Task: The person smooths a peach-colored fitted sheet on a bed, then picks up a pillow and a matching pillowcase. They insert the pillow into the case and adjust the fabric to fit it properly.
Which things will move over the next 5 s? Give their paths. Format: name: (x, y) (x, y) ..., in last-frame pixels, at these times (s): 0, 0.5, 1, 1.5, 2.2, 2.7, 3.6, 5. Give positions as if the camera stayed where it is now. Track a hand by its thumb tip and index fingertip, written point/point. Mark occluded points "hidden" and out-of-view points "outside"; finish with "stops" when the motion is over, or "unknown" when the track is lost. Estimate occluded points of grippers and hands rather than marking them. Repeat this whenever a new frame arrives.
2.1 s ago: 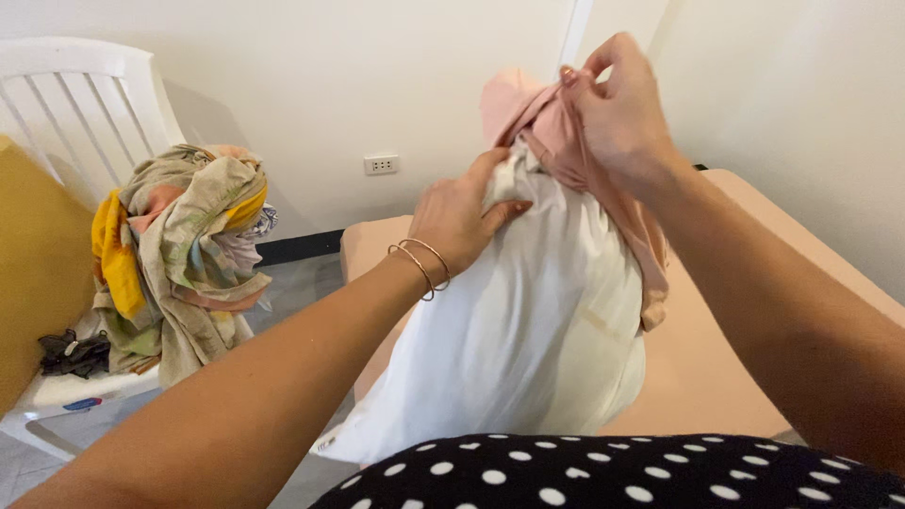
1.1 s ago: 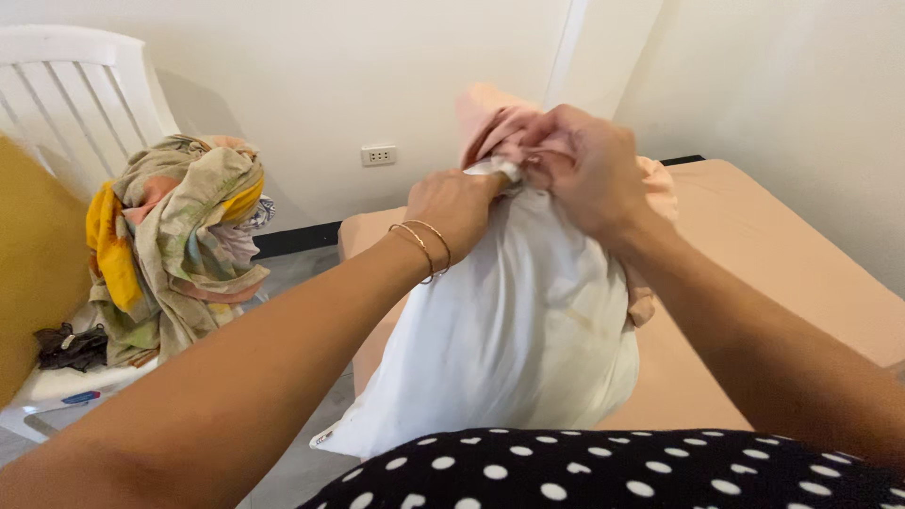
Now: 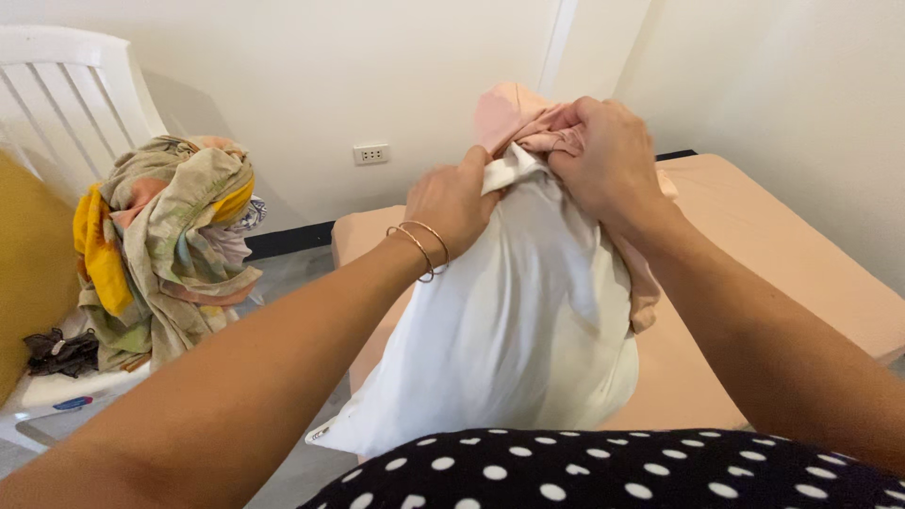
white pillow: (506, 314) (499, 336) (488, 341) (509, 313) (500, 338) (501, 341) (520, 339) (523, 339)
peach pillowcase: (530, 124) (621, 174) (600, 186) (560, 118) (524, 140) (569, 179) (551, 178) (514, 205)
left hand: (498, 189)/(482, 170) (508, 205)/(497, 209) (486, 189)/(479, 128) (511, 183)/(465, 147) (501, 195)/(498, 192) (501, 193)/(508, 176) (464, 196)/(478, 192) (475, 258)/(459, 220)
right hand: (545, 149)/(561, 129) (512, 176)/(513, 164) (508, 226)/(478, 204) (571, 127)/(579, 112) (514, 201)/(519, 144) (517, 239)/(495, 213) (530, 273)/(513, 271) (493, 267)/(483, 257)

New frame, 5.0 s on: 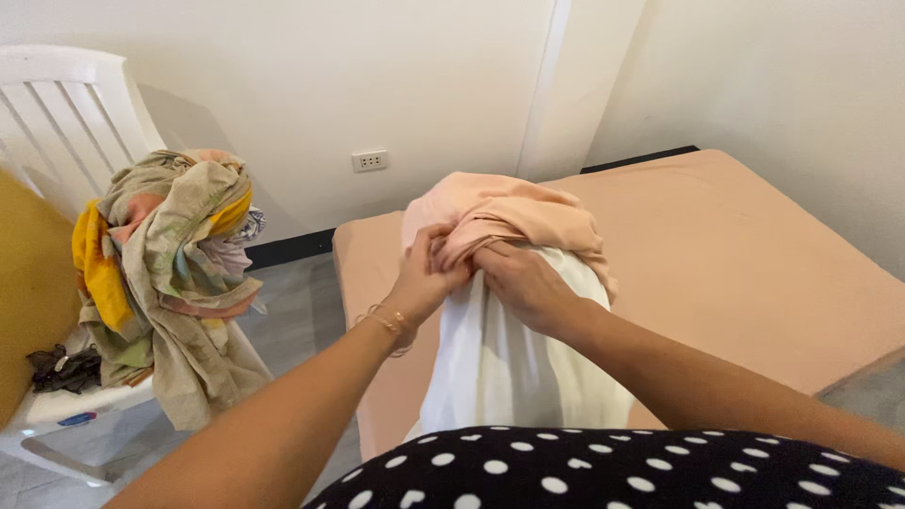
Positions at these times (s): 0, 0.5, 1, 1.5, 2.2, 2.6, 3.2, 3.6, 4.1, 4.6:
white pillow: (520, 346) (521, 349) (527, 353) (531, 338) (519, 387) (523, 393) (521, 391) (501, 395) (468, 384) (476, 402)
peach pillowcase: (509, 212) (488, 200) (523, 246) (528, 211) (514, 258) (516, 263) (521, 258) (501, 261) (475, 235) (482, 260)
left hand: (471, 265)/(455, 227) (471, 304)/(440, 237) (462, 325)/(488, 273) (481, 288)/(484, 274) (441, 195)/(439, 194) (464, 198)/(467, 202) (466, 217)/(457, 214) (437, 197)/(433, 205) (368, 165)/(378, 180) (408, 164)/(408, 195)
right hand: (490, 275)/(479, 265) (510, 242)/(500, 236) (526, 214)/(512, 205) (552, 144)/(554, 145) (539, 146)/(535, 141) (543, 153)/(541, 148) (543, 160)/(540, 155) (525, 159)/(542, 128) (554, 309)/(553, 307) (508, 187)/(507, 146)

